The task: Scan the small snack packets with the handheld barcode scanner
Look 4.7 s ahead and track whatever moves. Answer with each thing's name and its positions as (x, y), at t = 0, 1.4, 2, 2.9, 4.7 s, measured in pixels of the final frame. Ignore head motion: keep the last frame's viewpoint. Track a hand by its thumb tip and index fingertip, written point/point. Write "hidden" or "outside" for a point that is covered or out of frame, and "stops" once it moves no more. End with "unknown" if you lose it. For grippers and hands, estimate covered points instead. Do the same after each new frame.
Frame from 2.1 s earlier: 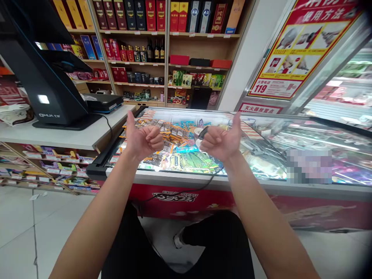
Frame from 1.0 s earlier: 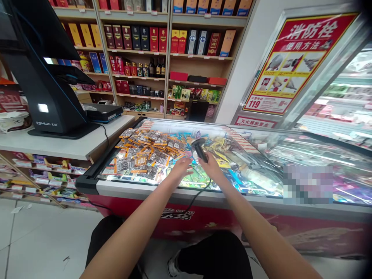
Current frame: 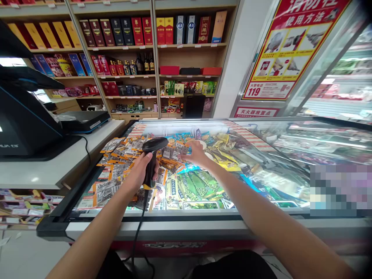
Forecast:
black handheld barcode scanner: (152, 157) (148, 156) (150, 157) (179, 159) (161, 147)
orange-edged snack packet: (181, 150) (225, 146) (224, 156) stops
orange-edged snack packet: hidden (174, 154) (171, 154) (201, 150) (221, 142)
left hand: (155, 153)/(155, 162) (145, 146)/(156, 156) (147, 148)/(156, 161) (180, 155)/(179, 165) (159, 140)/(166, 151)
right hand: (177, 156)/(184, 144) (217, 145)/(220, 139) (166, 164)/(167, 146) (199, 161)/(200, 137) unknown

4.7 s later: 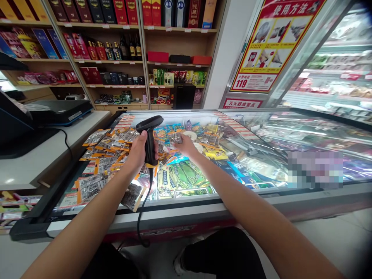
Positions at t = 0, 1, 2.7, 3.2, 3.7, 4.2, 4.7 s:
black handheld barcode scanner: (149, 137) (149, 140) (149, 141) (157, 146) (160, 148) (148, 138) (150, 140)
orange-edged snack packet: hidden hidden (185, 134) (185, 134) (186, 134) (211, 133) (211, 138)
left hand: (147, 129)/(156, 142) (149, 129)/(155, 144) (151, 132)/(153, 148) (158, 139)/(161, 152) (163, 142)/(161, 152) (148, 130)/(153, 145) (151, 132)/(155, 146)

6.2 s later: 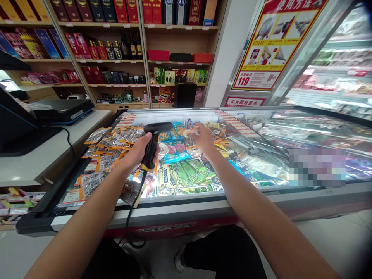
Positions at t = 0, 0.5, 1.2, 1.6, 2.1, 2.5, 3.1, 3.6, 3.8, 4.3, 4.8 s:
black handheld barcode scanner: (153, 142) (137, 130) (141, 133) (157, 145) (158, 146) (156, 144) (154, 143) (151, 140) (145, 136) stops
orange-edged snack packet: (191, 136) (194, 144) hidden hidden hidden hidden hidden hidden hidden hidden hidden
orange-edged snack packet: hidden (154, 145) (171, 141) (183, 139) (183, 137) (183, 138) (197, 140) (212, 140) (208, 139) stops
left hand: (152, 131)/(157, 147) (129, 118)/(141, 132) (136, 120)/(146, 135) (155, 134)/(159, 152) (158, 137)/(161, 156) (155, 134)/(158, 154) (153, 131)/(158, 150) (149, 128)/(154, 146) (143, 123)/(151, 139) (144, 125)/(151, 145) (145, 124)/(152, 144)
right hand: (192, 134)/(194, 124) (153, 149)/(157, 145) unknown

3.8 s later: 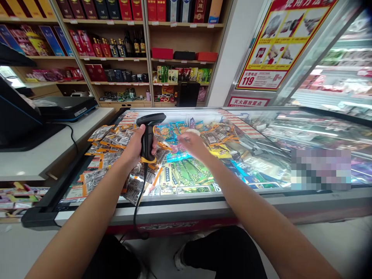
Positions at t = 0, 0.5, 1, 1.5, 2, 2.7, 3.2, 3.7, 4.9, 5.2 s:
black handheld barcode scanner: (149, 134) (151, 135) (151, 135) (156, 139) (163, 146) (149, 134) (154, 136) (164, 147) (150, 134) (167, 150)
orange-edged snack packet: hidden (163, 151) (163, 153) (177, 142) (186, 139) (211, 133) (215, 135) hidden hidden hidden
orange-edged snack packet: hidden hidden hidden hidden hidden (162, 152) (176, 143) (185, 139) (206, 139) hidden
orange-edged snack packet: hidden hidden hidden hidden hidden hidden hidden hidden (169, 148) (186, 133)
left hand: (147, 121)/(154, 137) (148, 123)/(155, 143) (148, 122)/(155, 142) (156, 129)/(158, 148) (166, 138)/(165, 156) (147, 122)/(154, 139) (153, 126)/(157, 143) (167, 143)/(164, 153) (148, 124)/(154, 141) (169, 145)/(164, 161)
right hand: (178, 137)/(179, 137) (162, 154)/(169, 152) (165, 150)/(168, 150) (182, 135)/(183, 136) (190, 131)/(190, 131) (198, 128)/(197, 126) (175, 141)/(179, 136) (183, 137)/(184, 129) (171, 142)/(176, 136) (185, 130)/(188, 128)

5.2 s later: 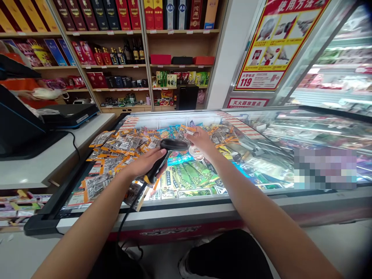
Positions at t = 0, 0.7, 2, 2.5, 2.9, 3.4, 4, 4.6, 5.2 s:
black handheld barcode scanner: (166, 154) (159, 149) (155, 145) (160, 149) (152, 143) (139, 135) (137, 135) (153, 145) (156, 148)
orange-edged snack packet: hidden hidden (175, 147) (178, 143) (185, 144) (194, 145) (196, 146) hidden hidden
orange-edged snack packet: hidden hidden hidden hidden hidden (150, 177) (145, 174) (180, 136) (181, 137)
left hand: (167, 149)/(164, 165) (160, 141)/(160, 158) (157, 137)/(157, 150) (161, 142)/(160, 154) (152, 133)/(155, 148) (134, 122)/(144, 135) (131, 121)/(141, 136) (153, 135)/(157, 151) (159, 138)/(160, 153)
right hand: (184, 134)/(187, 132) (186, 136)/(190, 131) (177, 142)/(172, 131) (179, 142)/(174, 132) (186, 139)/(185, 131) (184, 149)/(182, 144) (144, 179)/(147, 168) (176, 140)/(186, 137) (177, 141)/(187, 138)

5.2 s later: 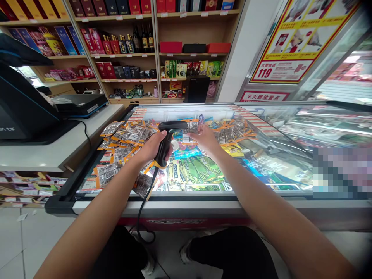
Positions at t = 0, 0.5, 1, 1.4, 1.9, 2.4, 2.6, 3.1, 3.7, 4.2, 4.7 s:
black handheld barcode scanner: (167, 139) (144, 124) (144, 123) (159, 131) (174, 140) (154, 127) (141, 121) (139, 120) (164, 131) (164, 135) (152, 126)
orange-edged snack packet: (191, 130) (212, 137) hidden hidden hidden hidden hidden hidden hidden hidden hidden
orange-edged snack packet: hidden hidden (153, 162) (182, 139) (197, 134) (208, 138) (206, 141) (201, 150) stops
orange-edged snack packet: hidden hidden hidden hidden hidden hidden hidden (159, 138) (181, 132) (187, 131) (226, 127)
left hand: (170, 130)/(170, 145) (137, 110)/(149, 123) (137, 110)/(150, 123) (158, 120)/(161, 137) (175, 137)/(172, 146) (151, 115)/(157, 132) (134, 107)/(146, 123) (131, 106)/(144, 123) (166, 127)/(165, 136) (168, 129)/(164, 140) (150, 114)/(155, 130)
right hand: (187, 134)/(197, 131) (181, 139)/(181, 139) (152, 164)/(157, 162) (186, 127)/(186, 131) (194, 122)/(193, 127) (202, 127)/(203, 123) (179, 135)/(179, 135) (150, 152)/(155, 140) (185, 127)/(189, 121) (187, 128)/(188, 123) (218, 123)/(219, 115)

